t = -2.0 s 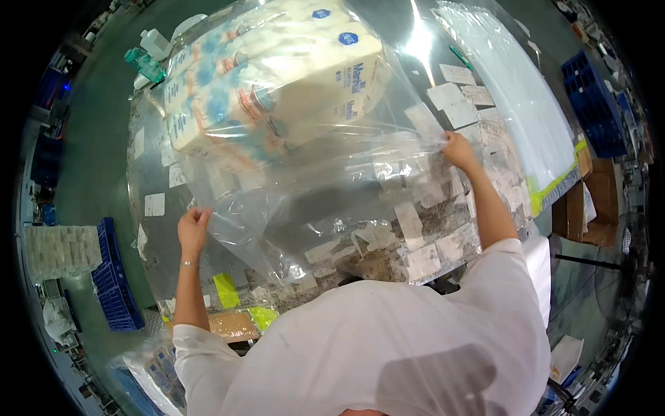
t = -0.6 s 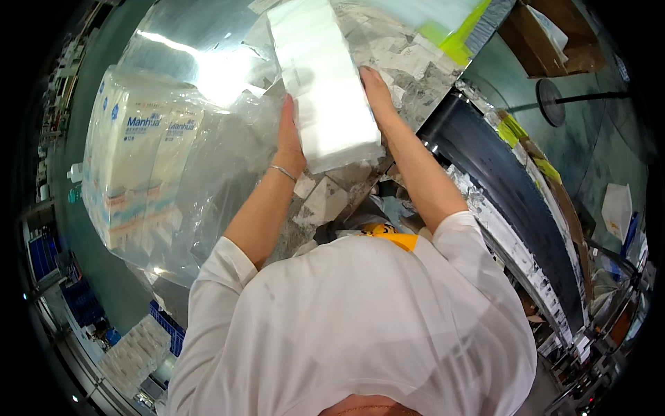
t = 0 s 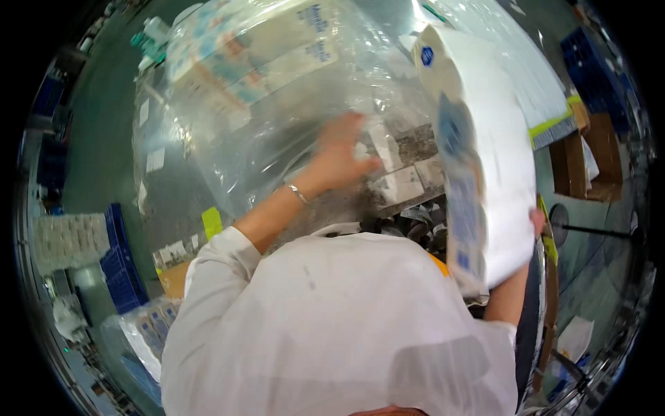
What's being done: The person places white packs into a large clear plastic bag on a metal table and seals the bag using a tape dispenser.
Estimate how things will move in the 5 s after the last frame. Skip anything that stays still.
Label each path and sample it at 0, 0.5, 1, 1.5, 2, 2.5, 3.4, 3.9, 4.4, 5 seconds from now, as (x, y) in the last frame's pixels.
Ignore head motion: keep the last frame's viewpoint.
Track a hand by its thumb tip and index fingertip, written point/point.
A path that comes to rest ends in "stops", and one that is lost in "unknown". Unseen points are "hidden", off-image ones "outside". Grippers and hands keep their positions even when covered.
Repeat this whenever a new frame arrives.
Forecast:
white tissue roll pack: (478, 156) (391, 175) (330, 185) (356, 140) (279, 85) (284, 81) stops
white tissue roll pack: hidden hidden hidden hidden hidden (538, 368) (529, 317) (518, 247) (499, 150) (460, 139)
large clear plastic bag of printed packs: (281, 104) (279, 84) (282, 60) (259, 71) (255, 69) (270, 81) (268, 73) stops
left hand: (368, 157)/(357, 114) (267, 149)/(253, 126) (227, 133)/(232, 124) (233, 169)/(230, 167) (231, 173)/(235, 176) (205, 190)/(205, 189) (364, 181)/(370, 169) (436, 193)/(446, 183) (476, 175)/(464, 165) (445, 186)/(415, 142)
right hand: (521, 200)/(504, 189) (457, 191)/(447, 187) (378, 165)/(364, 176) (380, 138)/(377, 126) (260, 123)/(258, 91) (389, 87)/(401, 69) (543, 353)/(538, 361) (541, 295)/(534, 298) (513, 170)/(501, 172) (489, 165)/(469, 158)

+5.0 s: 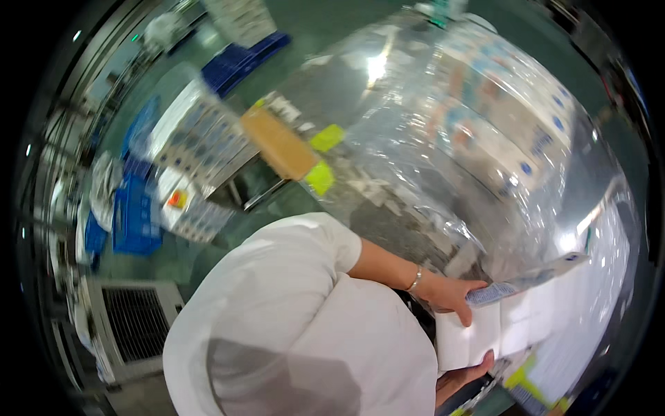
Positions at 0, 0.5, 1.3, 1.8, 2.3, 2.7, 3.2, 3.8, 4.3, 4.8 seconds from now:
white tissue roll pack: (509, 317) (228, 158) (82, 282) (101, 358) (89, 331) stops
left hand: (467, 326)/(486, 284) (224, 231)/(243, 205) (81, 283)/(85, 281) (80, 337)/(86, 339) (113, 281)/(116, 278) (182, 198)/(188, 199) (279, 184)/(285, 187) (391, 244)/(394, 247) (406, 367)/(408, 365) (438, 396)/(439, 383)
right hand: (493, 353)/(490, 335) (266, 202)/(290, 165) (156, 212)/(156, 213) (150, 227)/(151, 225) (160, 236)/(161, 231) (213, 235)/(221, 226) (301, 309)/(310, 306) outside outside outside

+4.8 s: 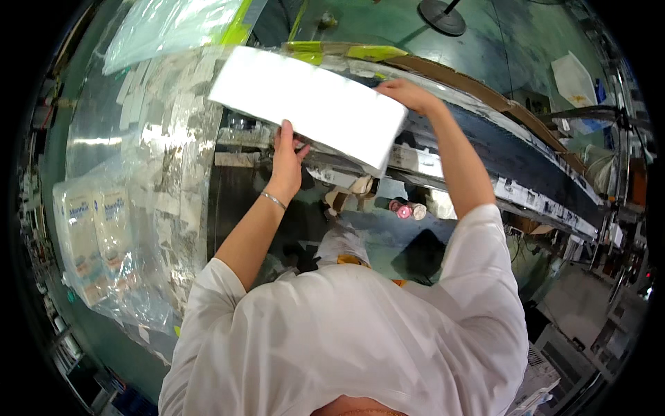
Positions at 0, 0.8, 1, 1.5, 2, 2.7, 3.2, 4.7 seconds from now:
white tissue roll pack: (310, 107) (115, 346) (118, 355) (149, 354) (130, 366) (104, 270) hidden hidden
large clear plastic bag of printed packs: (112, 239) (112, 239) (112, 239) (110, 236) (95, 281) (102, 278) (108, 299) (108, 299)
orange and blue tape dispenser: (347, 402) (347, 402) (347, 402) (347, 402) (347, 402) (347, 402) (347, 402) outside
left hand: (285, 124)/(289, 123) (173, 208)/(188, 177) (183, 264)/(160, 215) (151, 291)/(146, 287) (125, 327)/(132, 334) (116, 304)/(122, 306) (242, 371)/(244, 370) outside
right hand: (371, 90)/(376, 96) (194, 136)/(206, 131) (199, 150)/(202, 152) (181, 247)/(188, 252) (147, 274)/(157, 266) (92, 224)/(78, 211) (190, 319)/(192, 317) outside

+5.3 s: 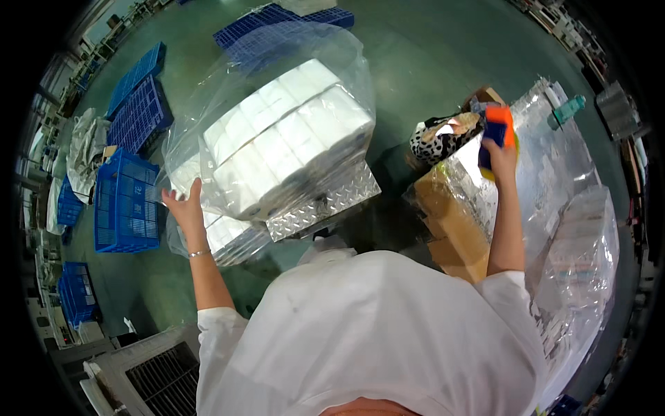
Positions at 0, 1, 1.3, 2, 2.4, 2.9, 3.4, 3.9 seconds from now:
large clear plastic bag of white packs: (281, 135) (287, 148) (286, 153) (285, 151) (284, 150) (286, 152) (290, 151) (292, 144)
orange and blue tape dispenser: (498, 140) (413, 139) (413, 139) (413, 139) (413, 139) (413, 139) (481, 192) (504, 214)
left hand: (196, 181)/(168, 186) (180, 159)/(190, 155) (158, 184)/(162, 187) (220, 157)/(242, 145) (225, 163)/(249, 148) (225, 174)/(246, 150) (188, 165)/(186, 165) (238, 136)/(237, 133)
right hand: (486, 140)/(491, 144) (355, 66)/(353, 68) (413, 78)/(411, 73) (352, 142)/(338, 110) (313, 152)/(293, 123) (364, 130)/(356, 129) (355, 105)/(351, 96) (490, 209)/(503, 217)

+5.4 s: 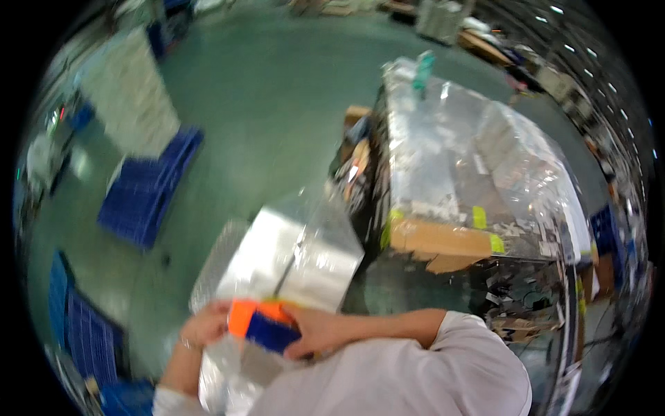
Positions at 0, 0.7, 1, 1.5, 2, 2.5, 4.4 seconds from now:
orange and blue tape dispenser: (264, 324) (317, 326) (311, 330) (311, 322) (349, 307) (279, 305) (395, 301)
left hand: (241, 319)/(251, 305) (261, 325)/(264, 302) (275, 337)/(270, 327) (275, 344)/(278, 324) (262, 354)/(272, 355) (195, 236)/(193, 245) (331, 341)/(335, 327)
right hand: (291, 355)/(280, 318) (336, 351)/(313, 333) (341, 349)/(324, 332) (345, 350)/(332, 325) (369, 336)/(349, 310) (289, 325)/(294, 307) (388, 322)/(400, 307)

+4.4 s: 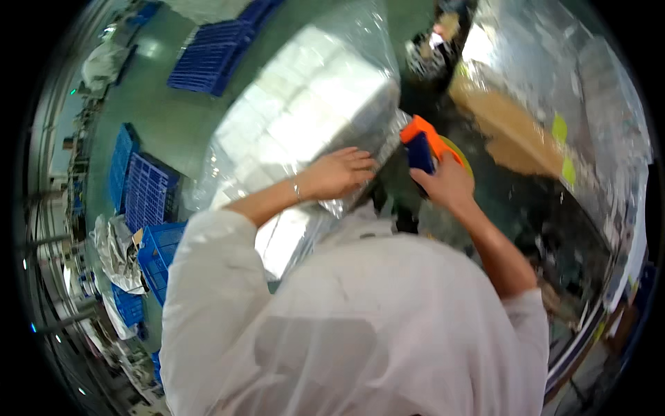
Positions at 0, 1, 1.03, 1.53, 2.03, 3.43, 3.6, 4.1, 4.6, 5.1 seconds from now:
large clear plastic bag of white packs: (301, 120) (286, 132) (289, 139) (291, 129) (302, 119) (327, 143) (331, 135) (313, 120) (317, 118) (302, 107)
orange and blue tape dispenser: (432, 153) (324, 96) (324, 96) (324, 96) (321, 95) (241, 115) (252, 108) (255, 120) (319, 31) (398, 28)
left hand: (348, 171)/(358, 157) (234, 209)/(237, 192) (231, 211)/(232, 204) (222, 183)/(223, 183) (288, 144)/(264, 146) (241, 202)/(247, 197) (252, 198)/(261, 197) (378, 40)/(366, 42) (315, 104)/(316, 119) (378, 61)/(372, 55)
right hand: (416, 171)/(437, 164) (273, 138)/(259, 122) (268, 142)/(255, 127) (252, 180)/(238, 171) (338, 125)/(334, 101) (224, 136)/(248, 134) (235, 134)/(250, 136) (230, 151)/(242, 149) (313, 35)/(321, 47) (412, 37)/(406, 28)

